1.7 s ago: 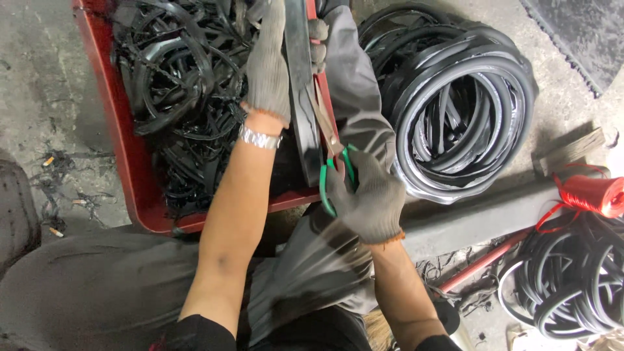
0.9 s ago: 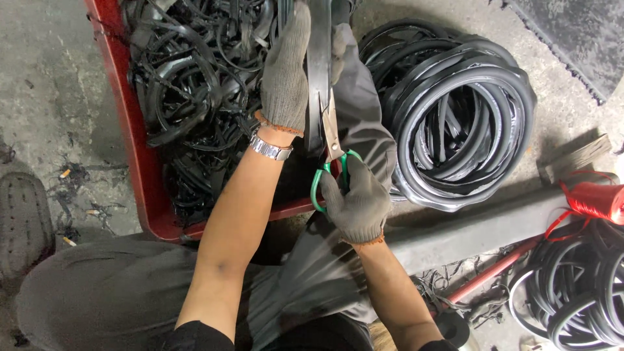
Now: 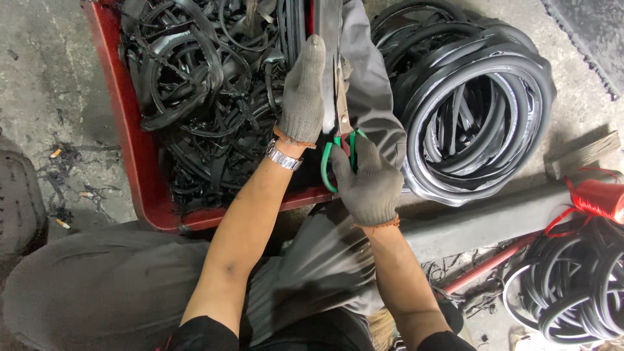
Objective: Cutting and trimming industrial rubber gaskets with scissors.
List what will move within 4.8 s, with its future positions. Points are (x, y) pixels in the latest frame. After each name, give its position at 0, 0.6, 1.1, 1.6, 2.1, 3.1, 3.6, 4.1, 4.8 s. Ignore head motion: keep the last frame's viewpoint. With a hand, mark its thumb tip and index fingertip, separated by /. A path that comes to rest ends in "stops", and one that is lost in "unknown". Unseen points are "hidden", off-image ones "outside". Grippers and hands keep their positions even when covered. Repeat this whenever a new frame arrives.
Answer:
green-handled scissors: (344, 125) (333, 140) (338, 119) (351, 93) (297, 182) (296, 205) (303, 204) (292, 197) (328, 216)
black rubber gasket ring: (329, 68) (316, 71) (319, 68) (331, 61) (316, 79) (337, 78) (334, 79) (334, 79) (328, 75)
left hand: (312, 48)/(337, 58) (297, 47)/(318, 43) (307, 55)/(329, 59) (318, 66)/(329, 58) (290, 30)/(335, 30) (308, 36)/(323, 13) (301, 29)/(315, 23) (305, 23)/(322, 16) (307, 39)/(312, 30)
right hand: (332, 149)/(352, 134) (325, 165)/(344, 154) (328, 145)/(345, 142) (340, 121)/(359, 126) (303, 204)/(318, 184) (302, 229)/(315, 207) (305, 226)/(317, 210) (296, 220)/(305, 199) (344, 228)/(333, 232)

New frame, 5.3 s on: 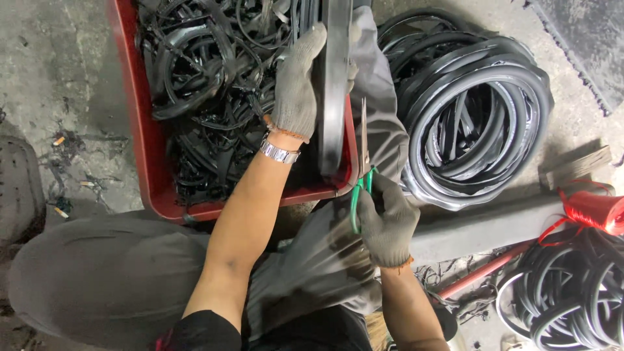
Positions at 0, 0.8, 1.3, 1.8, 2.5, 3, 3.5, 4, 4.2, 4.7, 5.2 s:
green-handled scissors: (365, 164) (353, 165) (348, 149) (349, 131) (359, 132) (379, 164) (353, 164) (355, 176) (355, 175) (352, 161) (351, 154)
black rubber gasket ring: (334, 83) (336, 86) (329, 82) (327, 77) (336, 80) (377, 65) (342, 81) (336, 88) (337, 90) (338, 87) (333, 84)
left hand: (315, 27)/(348, 26) (318, 48)/(351, 46) (307, 52)/(335, 46) (308, 53)/(331, 42) (314, 20)/(349, 17) (393, 22)/outside (329, 25)/(363, 16) (320, 43)/(349, 34) (323, 43)/(348, 39) (324, 49)/(347, 59) (319, 43)/(345, 46)
right hand: (361, 189)/(371, 175) (344, 185)/(367, 171) (339, 173)/(362, 158) (343, 154)/(361, 145) (356, 156)/(370, 148) (365, 186)/(390, 170) (348, 180)/(367, 169) (349, 193)/(367, 180) (347, 192)/(368, 180) (345, 178)/(361, 171) (345, 172)/(363, 161)

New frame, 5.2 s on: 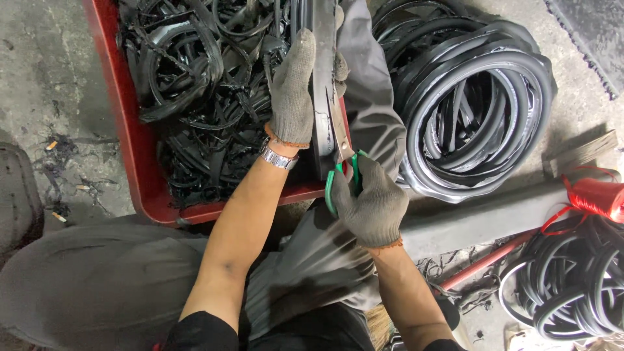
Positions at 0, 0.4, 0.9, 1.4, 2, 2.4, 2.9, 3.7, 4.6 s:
green-handled scissors: (344, 149) (343, 151) (343, 127) (342, 114) (364, 143) (348, 154) (339, 149) (346, 130) (348, 132)
black rubber gasket ring: (323, 78) (326, 77) (323, 70) (322, 66) (354, 43) (346, 62) (331, 70) (330, 72) (336, 68)
left hand: (305, 36)/(334, 37) (308, 46)/(335, 54) (309, 56)/(328, 53) (303, 47)/(323, 33) outside outside/(364, 10) (317, 38)/(342, 48) (318, 41)/(344, 43) (322, 53)/(341, 44)
right hand: (339, 168)/(357, 156) (336, 172)/(355, 162) (331, 150)/(348, 146) (335, 139)/(350, 136) (348, 164)/(369, 163) (335, 176)/(358, 165) (328, 170)/(351, 164) (335, 155)/(354, 148) (336, 157)/(355, 154)

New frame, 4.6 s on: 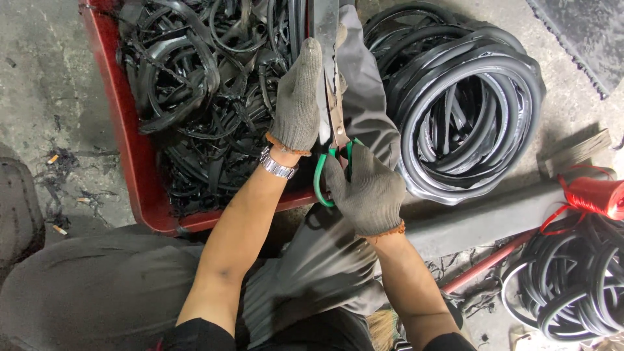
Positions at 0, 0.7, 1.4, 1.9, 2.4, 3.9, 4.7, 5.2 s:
green-handled scissors: (339, 135) (344, 122) (361, 142) (343, 153) (346, 135) (349, 102) (362, 117) (368, 143)
black rubber gasket ring: (326, 73) (322, 75) (358, 55) (336, 71) (334, 70) (330, 66) (330, 71) (352, 54)
left hand: (312, 59)/(331, 50) (307, 33)/(331, 20) (350, 5)/outside (322, 54)/(337, 44) (321, 57)/(345, 60) (319, 59)/(325, 38) outside outside
right hand: (329, 158)/(347, 156) (336, 147)/(351, 147) (346, 163)/(365, 158) (334, 173)/(357, 162) (333, 159)/(353, 158) (336, 127)/(358, 133) (355, 139)/(371, 143) (355, 166)/(378, 162)

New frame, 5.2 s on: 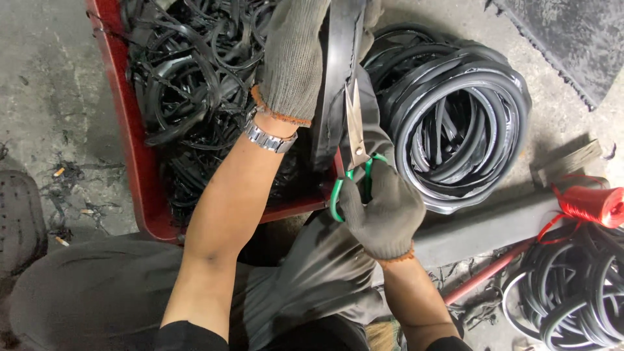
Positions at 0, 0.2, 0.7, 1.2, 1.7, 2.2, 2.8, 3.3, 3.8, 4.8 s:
green-handled scissors: (358, 154) (352, 170) (354, 185) (351, 167) (344, 142) (340, 135) (343, 139) (340, 134) (345, 131) (343, 164)
black rubber gasket ring: (338, 73) (333, 92) (334, 100) (332, 95) (329, 86) (322, 84) (327, 82) (325, 78) (327, 81) (334, 79)
left hand: outside/(352, 17) (319, 36)/(342, 34) (319, 65)/(334, 60) (317, 67)/(338, 64) (317, 71)/(338, 80) (309, 73)/(331, 77) (314, 76)/(332, 72) (315, 83)/(319, 68) (315, 83)/(320, 71) (314, 28)/(334, 12)
right hand: (346, 176)/(368, 172) (342, 190)/(361, 181) (345, 203)/(365, 195) (339, 186)/(361, 181) (331, 166)/(350, 168) (332, 154)/(351, 159) (330, 163)/(352, 165) (332, 151)/(353, 155) (335, 157)/(353, 159) (332, 182)/(353, 179)

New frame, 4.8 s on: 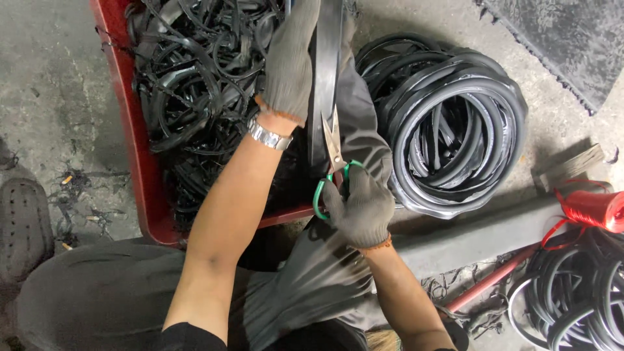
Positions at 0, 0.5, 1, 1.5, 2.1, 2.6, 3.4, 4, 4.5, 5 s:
green-handled scissors: (336, 162) (335, 179) (330, 165) (342, 168) (341, 175) (334, 162) (330, 169) (329, 146) (329, 132) (324, 113)
black rubber gasket ring: (326, 78) (309, 94) (306, 94) (304, 96) (307, 96) (312, 93) (307, 92) (311, 88) (311, 82) (310, 79)
left hand: (304, 28)/(324, 12) (283, 34)/(319, 49) (278, 29)/(307, 38) (272, 36)/(305, 47) (277, 42)/(304, 41) (290, 64)/(311, 57) (283, 57)/(310, 58) (297, 71)/(315, 69) (299, 74)/(321, 80) (299, 78)/(301, 64)
right hand: (326, 179)/(346, 176) (330, 193)/(345, 189) (320, 183)/(343, 175) (339, 184)/(349, 173) (332, 195)/(352, 183) (328, 179)/(343, 176) (324, 185)/(338, 180) (321, 167)/(336, 164) (320, 155)/(336, 155) (323, 147)/(325, 137)

